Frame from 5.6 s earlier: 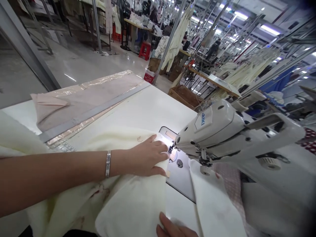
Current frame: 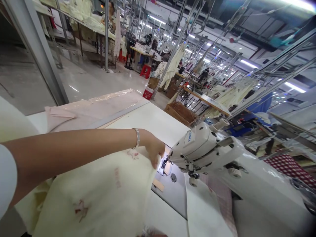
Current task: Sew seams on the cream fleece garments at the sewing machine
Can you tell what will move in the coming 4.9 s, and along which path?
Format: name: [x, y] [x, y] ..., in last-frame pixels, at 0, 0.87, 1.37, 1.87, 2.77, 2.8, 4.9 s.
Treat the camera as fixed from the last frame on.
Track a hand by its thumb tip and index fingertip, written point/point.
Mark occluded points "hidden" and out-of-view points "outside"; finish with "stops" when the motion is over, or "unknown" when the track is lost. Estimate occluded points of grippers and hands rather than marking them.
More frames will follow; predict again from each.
cream fleece garment with red prints: [106, 194] [106, 209] [113, 202] [116, 183] [119, 157] [120, 156] hidden
left hand: [153, 167]/[156, 160] [160, 196]/[162, 174] [163, 190]/[164, 173] [165, 224]/[174, 197] [152, 196]/[157, 185] [153, 192]/[157, 182] unknown

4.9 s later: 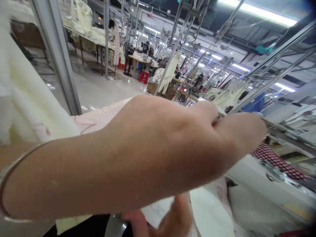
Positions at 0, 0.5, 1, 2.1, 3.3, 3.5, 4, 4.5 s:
cream fleece garment with red prints: hidden [127, 181] [118, 180] [113, 184] [115, 186] [114, 186] [114, 196] [121, 175]

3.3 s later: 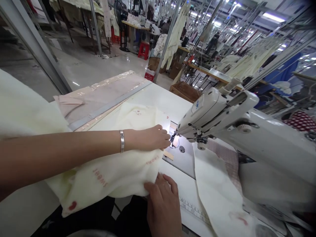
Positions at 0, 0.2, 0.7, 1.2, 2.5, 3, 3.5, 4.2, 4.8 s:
cream fleece garment with red prints: [109, 168] [108, 168] [109, 177] [115, 157] [123, 149] [123, 138] [109, 130] [107, 123] [113, 122]
left hand: [163, 144]/[159, 148] [164, 146]/[161, 148] [160, 157]/[159, 155] [164, 151]/[171, 144] [161, 145]/[169, 143] [171, 131]/[171, 127] [129, 145]/[139, 136] [147, 146]/[151, 144] [164, 142]/[158, 145]
right hand: [157, 192]/[144, 189] [159, 191]/[147, 189] [159, 190]/[148, 187] [168, 169]/[159, 168] [171, 161]/[164, 160] [170, 147]/[166, 142] [129, 123]/[129, 114] [169, 155]/[169, 154] [173, 149]/[175, 154]

